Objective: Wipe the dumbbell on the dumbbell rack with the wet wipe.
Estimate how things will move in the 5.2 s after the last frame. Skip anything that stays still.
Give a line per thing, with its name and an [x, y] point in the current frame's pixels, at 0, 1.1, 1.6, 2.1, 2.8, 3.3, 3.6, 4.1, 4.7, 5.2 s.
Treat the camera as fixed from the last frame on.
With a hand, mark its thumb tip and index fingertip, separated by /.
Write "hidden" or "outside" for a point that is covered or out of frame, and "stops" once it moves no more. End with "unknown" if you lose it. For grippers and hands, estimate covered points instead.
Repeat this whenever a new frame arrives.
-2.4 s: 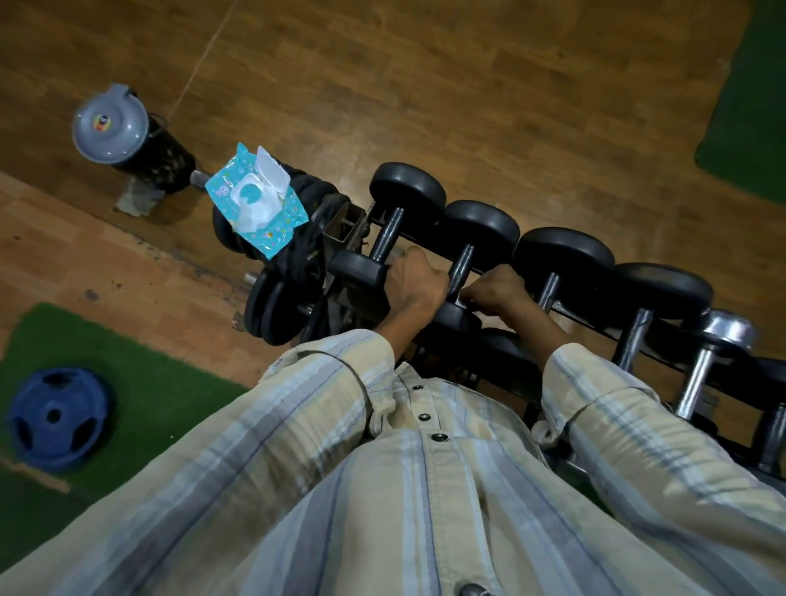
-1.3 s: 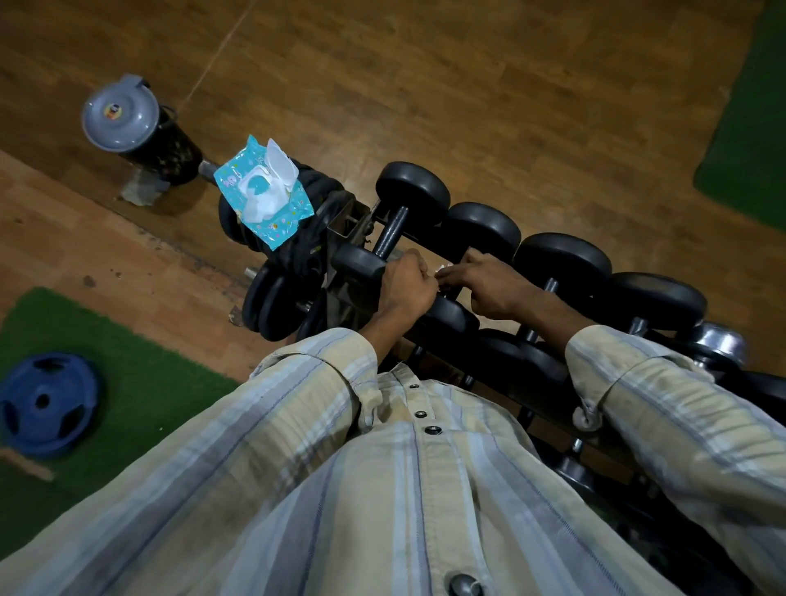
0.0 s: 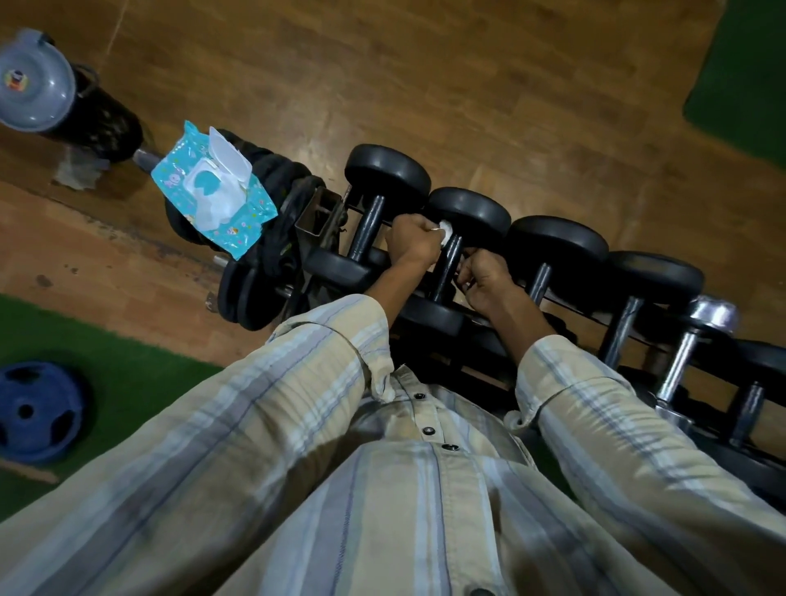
white wet wipe: [445, 232] [559, 303] [571, 295] [559, 304] [533, 312] [535, 324] [525, 331] [537, 331] [511, 325] [513, 322]
left hand: [440, 233]/[438, 239] [511, 275]/[522, 288] [552, 298]/[553, 298] [539, 299]/[541, 302] [524, 298]/[524, 306] [521, 292]/[518, 304] [514, 299]/[511, 301] [509, 297]/[509, 298] [501, 304]/[494, 301] [505, 312]/[497, 294]
right hand: [462, 283]/[454, 259] [570, 319]/[567, 309] [586, 305]/[588, 309] [567, 322]/[564, 309] [533, 326]/[530, 320] [526, 330]/[537, 329] [534, 336]/[535, 342] [533, 334]/[537, 336] [544, 341]/[547, 332] [549, 319]/[543, 306]

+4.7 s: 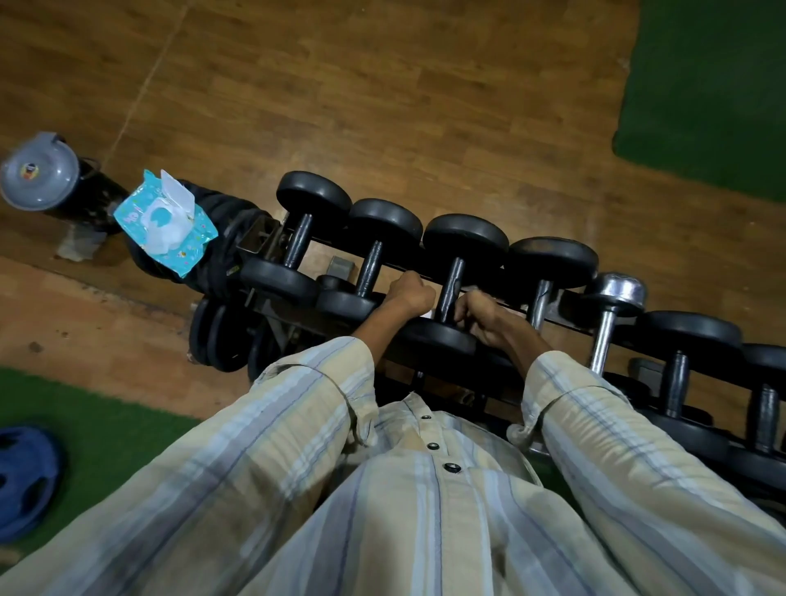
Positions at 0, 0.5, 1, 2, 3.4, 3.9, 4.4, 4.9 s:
white wet wipe: [431, 313] [436, 312] [438, 308] [452, 308] [443, 254] [454, 275] [467, 298] [489, 298]
left hand: [419, 295]/[418, 296] [426, 303]/[420, 289] [424, 290]/[427, 295] [422, 283]/[428, 279] [448, 259]/[445, 259] [436, 299]/[435, 303] [462, 299]/[456, 289] [483, 281]/[476, 285]
right hand: [462, 324]/[461, 314] [467, 305]/[462, 296] [435, 317]/[447, 308] [455, 314]/[460, 311] [471, 282]/[474, 275] [477, 298]/[470, 282] [477, 299]/[466, 288] [495, 293]/[484, 293]

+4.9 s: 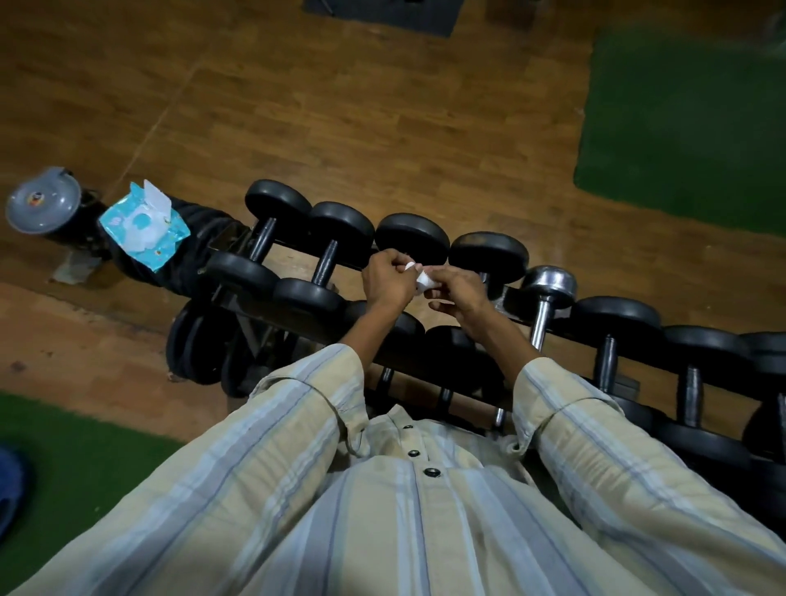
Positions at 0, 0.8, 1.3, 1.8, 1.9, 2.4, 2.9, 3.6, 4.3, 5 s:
white wet wipe: [424, 279] [421, 288] [452, 300] [468, 317] [464, 321] [483, 328] [470, 329] [469, 325] [470, 306] [471, 287]
left hand: [417, 264]/[412, 267] [423, 275]/[414, 282] [443, 288]/[448, 294] [451, 304]/[458, 303] [451, 303]/[456, 303] [452, 309]/[454, 304] [453, 305]/[458, 310] [467, 323]/[462, 313] [437, 300]/[436, 288] [484, 339]/[441, 298]
right hand: [428, 274]/[420, 276] [430, 286]/[427, 279] [449, 300]/[453, 294] [472, 324]/[476, 315] [468, 328]/[466, 323] [486, 339]/[489, 338] [487, 342]/[468, 334] [493, 316]/[483, 307] [466, 321]/[459, 319] [489, 298]/[473, 284]

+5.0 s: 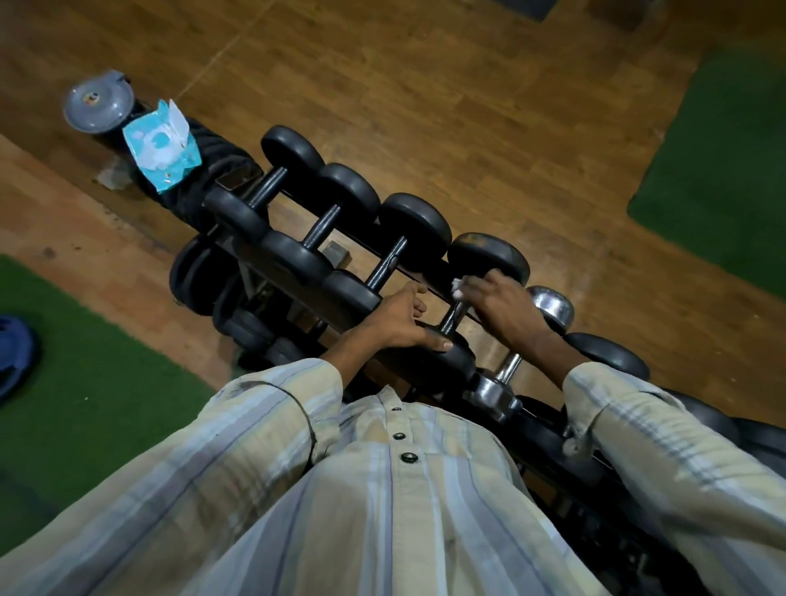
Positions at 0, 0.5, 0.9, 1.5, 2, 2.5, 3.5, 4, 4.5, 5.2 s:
white wet wipe: [458, 289] [470, 277] [489, 287] [466, 317] [448, 315] [470, 284] [454, 265] [469, 288] [485, 315] [491, 365]
left hand: [448, 345]/[423, 293] [448, 347]/[424, 290] [446, 347]/[423, 289] [450, 348]/[429, 284] [447, 347]/[427, 283] [448, 347]/[427, 288] [445, 341]/[418, 276] [443, 339]/[405, 262] [476, 323]/[456, 287] [461, 354]/[470, 358]
right hand: [472, 305]/[460, 287] [473, 293]/[472, 275] [485, 290]/[487, 291] [463, 323]/[467, 323] [450, 319]/[459, 324] [478, 300]/[465, 290] [460, 271]/[460, 274] [435, 318]/[434, 325] [492, 295]/[485, 309] [498, 367]/[495, 353]

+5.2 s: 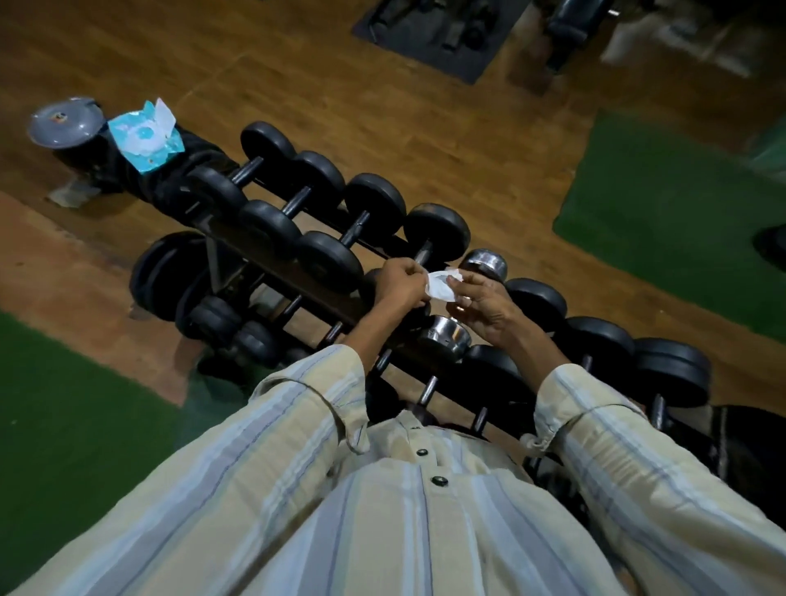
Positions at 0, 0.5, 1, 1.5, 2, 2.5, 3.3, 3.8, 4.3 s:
white wet wipe: [442, 285] [484, 314] [498, 306] [479, 306] [471, 298] [462, 298] [445, 309] [465, 314] hidden
left hand: [418, 281]/[425, 283] [453, 307]/[464, 308] [489, 305]/[487, 310] [471, 299]/[480, 299] [462, 288]/[460, 295] [461, 279]/[445, 272] [434, 283]/[437, 277] [442, 304]/[444, 293] [456, 275]/[450, 276]
right hand: [447, 283]/[444, 276] [488, 310]/[486, 309] [511, 316]/[516, 303] [493, 301]/[485, 302] [482, 295]/[481, 294] [468, 304]/[463, 293] [464, 324]/[453, 327] [466, 330]/[468, 328] [470, 327]/[461, 322]

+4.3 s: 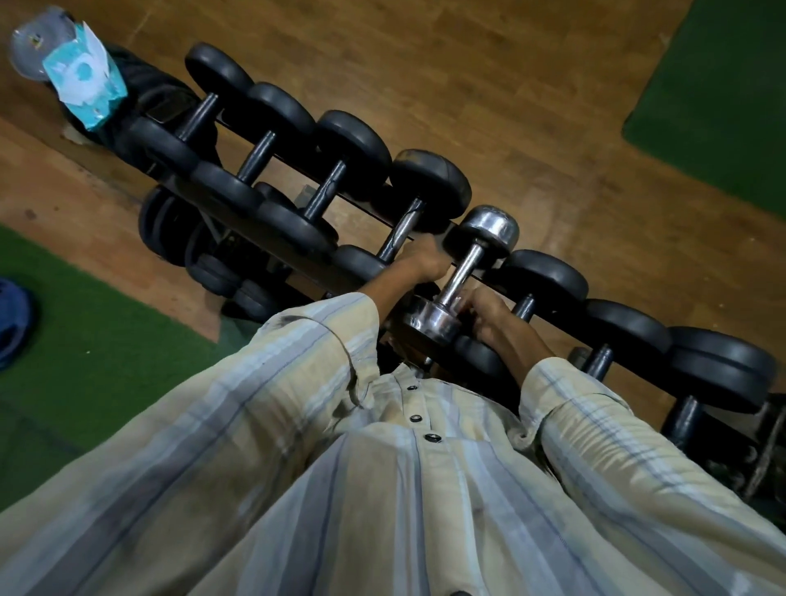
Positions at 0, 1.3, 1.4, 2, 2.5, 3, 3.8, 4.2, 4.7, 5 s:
white wet wipe: hidden [448, 290] [439, 289] hidden hidden hidden [463, 289] [475, 265] [480, 249] [473, 244]
left hand: [441, 254]/[439, 251] [439, 283]/[439, 281] [438, 271]/[436, 275] [396, 247]/[397, 229] [402, 240]/[400, 220] stops
right hand: [461, 312]/[451, 305] [442, 301]/[455, 283] [440, 300]/[443, 288] [465, 276]/[453, 265] [472, 292]/[460, 265] [472, 294]/[475, 248] [467, 291]/[463, 288] [472, 278]/[474, 261] [466, 258]/[483, 244] [454, 264]/[469, 253]

